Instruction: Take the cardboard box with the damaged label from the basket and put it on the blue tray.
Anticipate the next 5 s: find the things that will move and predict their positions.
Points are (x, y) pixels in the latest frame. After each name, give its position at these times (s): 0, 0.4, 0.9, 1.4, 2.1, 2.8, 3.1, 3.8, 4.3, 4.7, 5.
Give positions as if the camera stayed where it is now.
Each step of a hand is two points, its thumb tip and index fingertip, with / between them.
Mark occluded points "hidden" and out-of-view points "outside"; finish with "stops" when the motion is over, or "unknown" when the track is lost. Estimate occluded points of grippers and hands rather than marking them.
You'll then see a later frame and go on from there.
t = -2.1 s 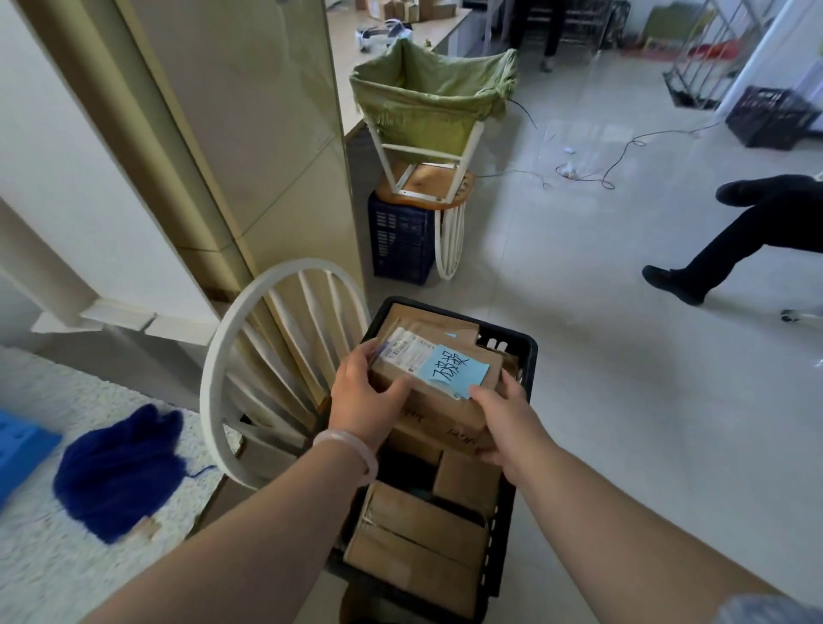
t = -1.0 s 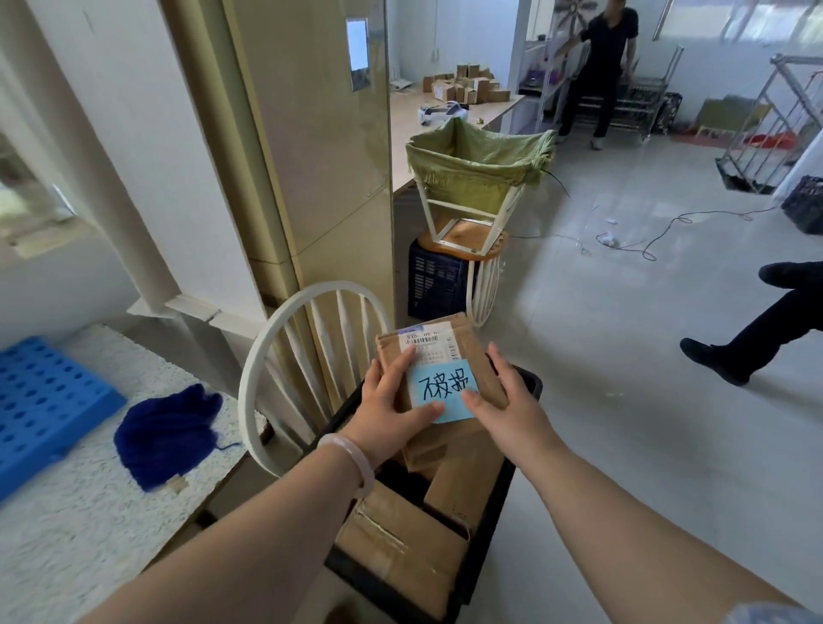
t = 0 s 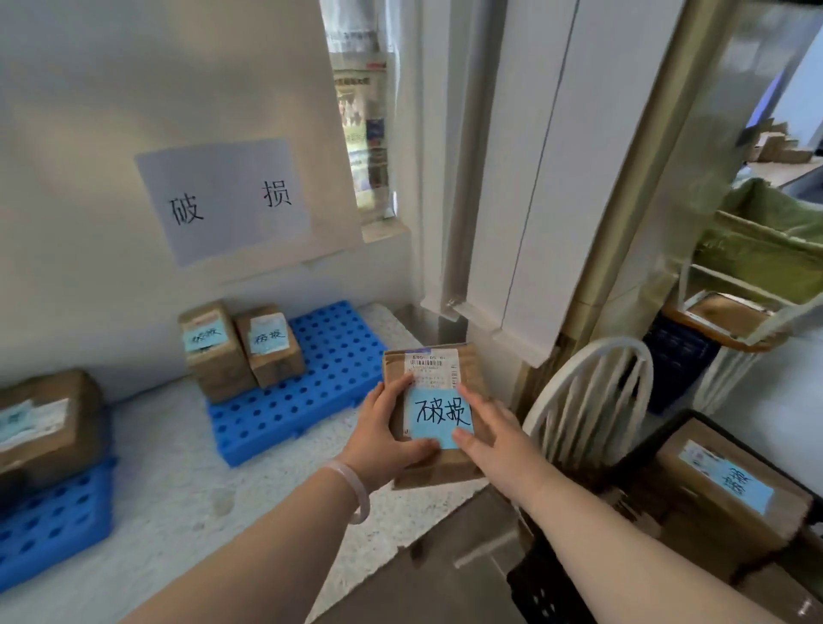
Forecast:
flat cardboard box with damaged label: (436, 412) (351, 401) (354, 387) (352, 388) (342, 371) (326, 346) (320, 335) (318, 327) stops
left hand: (439, 440)/(415, 375) (325, 418)/(297, 359) (330, 384)/(306, 346) (336, 380)/(312, 349) (346, 379)/(328, 358) (338, 347)/(323, 335) (332, 331)/(316, 324) (352, 357)/(334, 318) (489, 441)/(482, 372) (689, 557)/(693, 462) outside
right hand: (451, 424)/(455, 380) (338, 402)/(341, 361) (347, 367)/(347, 337) (351, 365)/(348, 335) (351, 400)/(352, 362) (337, 380)/(337, 350) (326, 358)/(324, 322) (340, 372)/(345, 326) (467, 467)/(495, 400) (659, 589)/(709, 509) outside

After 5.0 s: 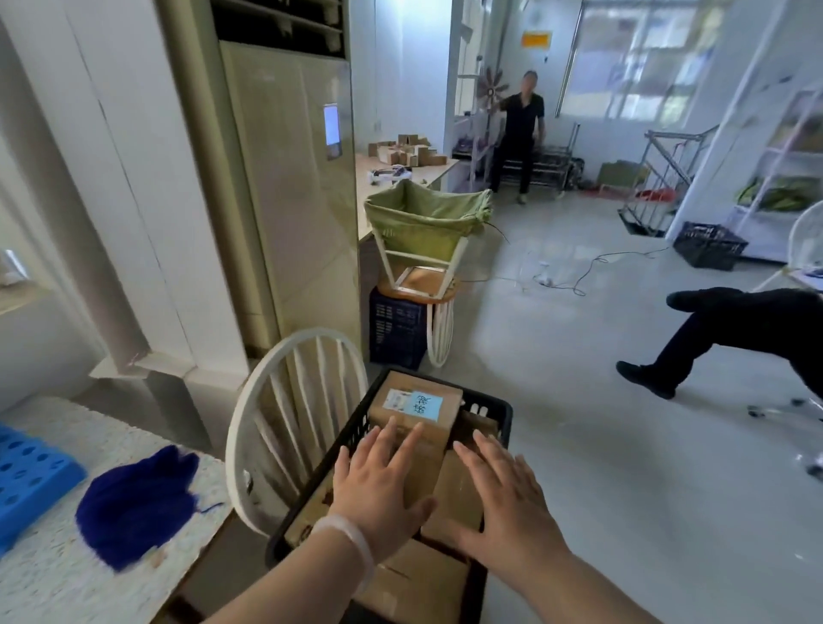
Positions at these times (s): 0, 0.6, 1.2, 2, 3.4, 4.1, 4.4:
thick cardboard box with damaged label: (414, 409) (414, 409) (414, 409) (414, 409) (414, 395) (386, 367) (318, 410)
left hand: (438, 489)/(419, 413) (459, 463)/(433, 404) (433, 436)/(412, 393) (441, 415)/(398, 399) (437, 409)/(388, 390) (421, 399)/(360, 358) (354, 452)/(272, 406)
right hand: (436, 513)/(458, 429) (472, 494)/(475, 420) (438, 457)/(447, 406) (449, 406)/(445, 377) (434, 397)/(423, 366) (410, 391)/(400, 349) (341, 447)/(332, 389)

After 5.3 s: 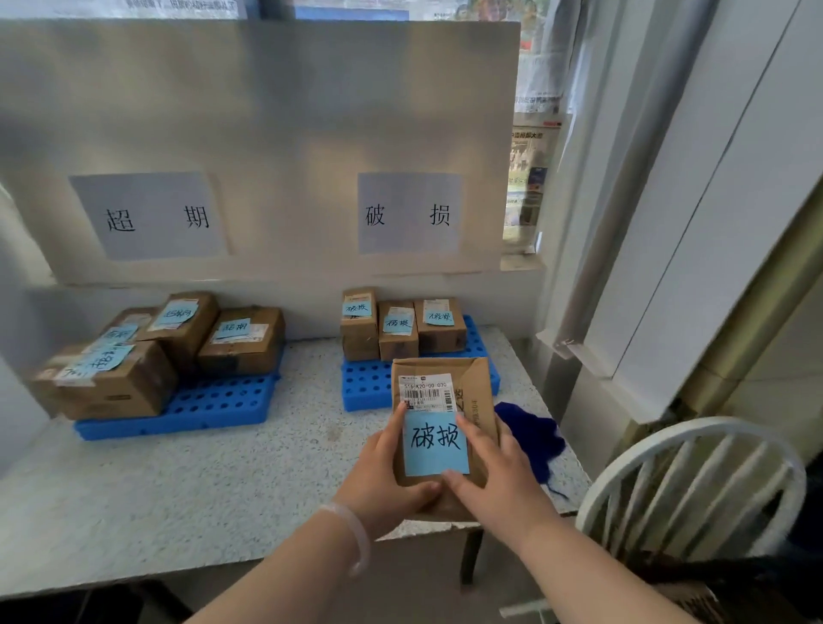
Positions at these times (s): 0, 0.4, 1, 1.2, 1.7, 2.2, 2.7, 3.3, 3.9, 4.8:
thick cardboard box with damaged label: (444, 432) (431, 387) (404, 349) (412, 332) (442, 310) (443, 309) (441, 302) stops
left hand: (443, 481)/(402, 396) (435, 412)/(397, 353) (399, 361)/(370, 312) (402, 339)/(380, 296) (433, 307)/(414, 278) (439, 299)/(423, 278) (439, 294)/(424, 269) (489, 373)/(495, 320) (655, 546)/(697, 465) outside
right hand: (441, 468)/(457, 408) (433, 405)/(444, 361) (399, 354)/(410, 320) (405, 333)/(418, 305) (440, 299)/(446, 282) (445, 294)/(448, 282) (448, 294)/(453, 273) (459, 384)/(493, 344) (607, 545)/(676, 502) outside

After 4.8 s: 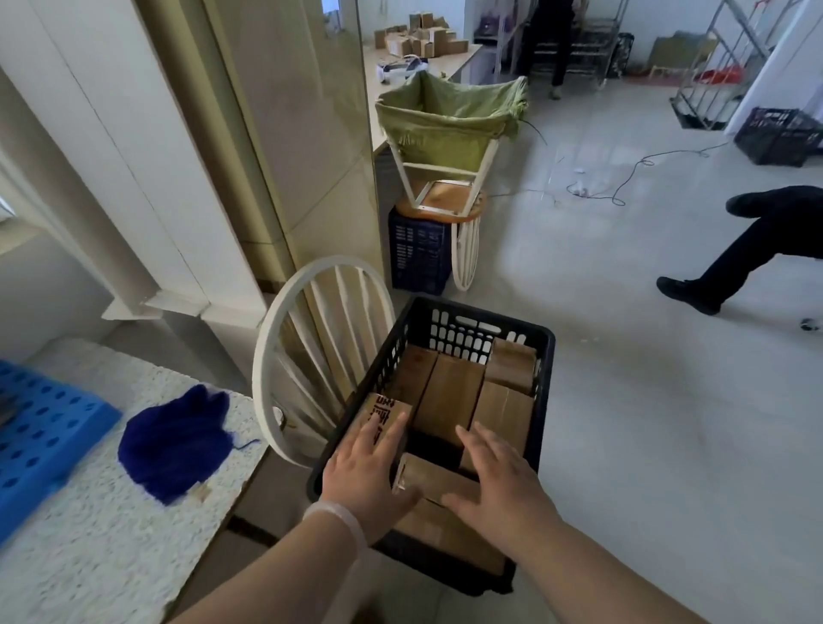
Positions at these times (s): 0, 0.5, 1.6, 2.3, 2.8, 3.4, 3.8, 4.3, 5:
black-printed cardboard box with damaged label: (377, 425) (377, 425) (380, 406) (447, 342) (421, 326) (155, 458) outside outside outside
left hand: (425, 481)/(403, 402) (392, 458)/(374, 404) (394, 420)/(391, 385) (429, 359)/(408, 300) (415, 336)/(379, 292) (127, 488)/(54, 446) outside outside outside
right hand: (440, 492)/(458, 417) (397, 459)/(422, 410) (406, 406)/(406, 392) (471, 346)/(479, 313) (452, 328)/(449, 293) (180, 441)/(158, 378) outside outside outside

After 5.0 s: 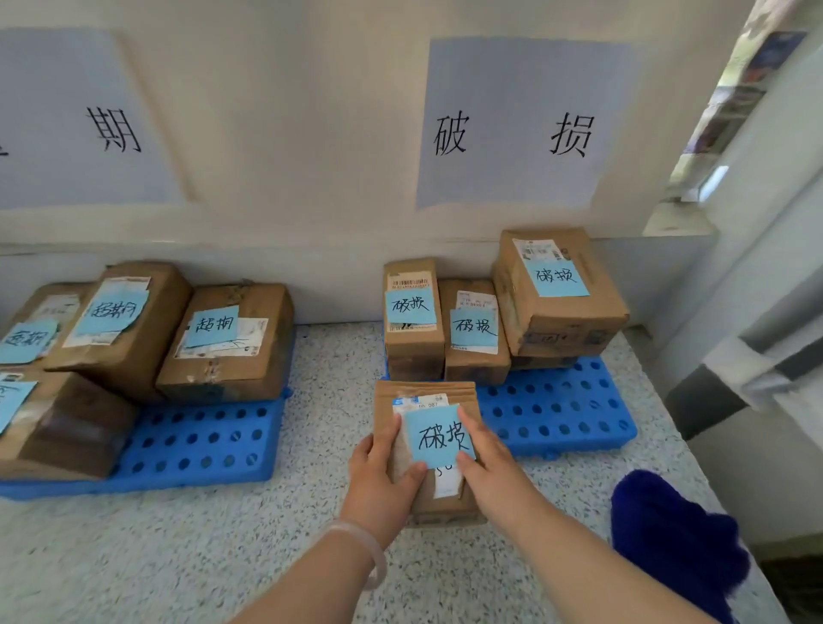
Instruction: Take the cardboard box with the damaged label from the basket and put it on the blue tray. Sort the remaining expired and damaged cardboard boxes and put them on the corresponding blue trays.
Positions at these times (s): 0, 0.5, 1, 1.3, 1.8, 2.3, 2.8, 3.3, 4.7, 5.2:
black-printed cardboard box with damaged label: (430, 449) (429, 418) (427, 416) (427, 415) (418, 428) (418, 428) hidden hidden hidden hidden
left hand: (420, 459)/(397, 412) (423, 430)/(402, 386) (435, 441)/(406, 384) (434, 442)/(404, 382) (562, 599)/(554, 468) outside unknown
right hand: (457, 446)/(458, 401) (454, 419)/(455, 378) (427, 457)/(446, 388) (430, 465)/(453, 383) outside/(575, 520) outside unknown

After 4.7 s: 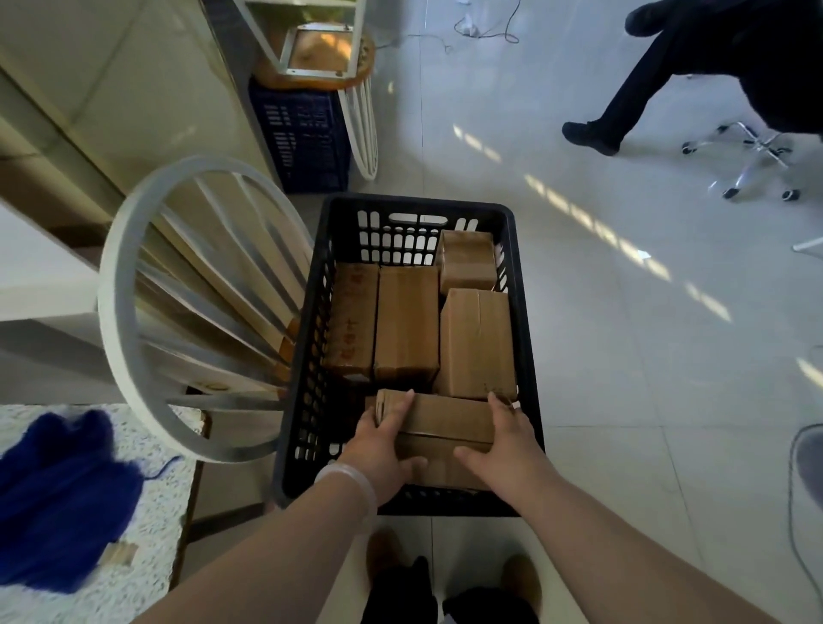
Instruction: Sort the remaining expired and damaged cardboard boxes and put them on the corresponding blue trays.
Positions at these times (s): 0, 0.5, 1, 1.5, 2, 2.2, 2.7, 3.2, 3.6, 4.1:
red-striped cardboard box with expired label: (436, 437) (422, 420) (422, 321) (464, 310) (487, 339) (487, 314) (469, 325) (455, 327) (446, 308) (458, 395)
left hand: (422, 458)/(408, 386) (405, 404)/(323, 338) (381, 319)/(311, 284) (442, 349)/(329, 287) (420, 296)/(346, 304) (446, 347)/(342, 261) (390, 310)/(327, 284) (374, 302)/(324, 262) (472, 318)/(270, 202) (479, 448)/(343, 304)
right hand: (451, 446)/(490, 387) (475, 372)/(494, 386) (497, 317)/(515, 285) (538, 353)/(565, 274) (613, 269)/(604, 279) (578, 339)/(605, 261) (602, 283)/(588, 297) (567, 298)/(599, 257) (539, 281)/(540, 277) (483, 390)/(489, 255)

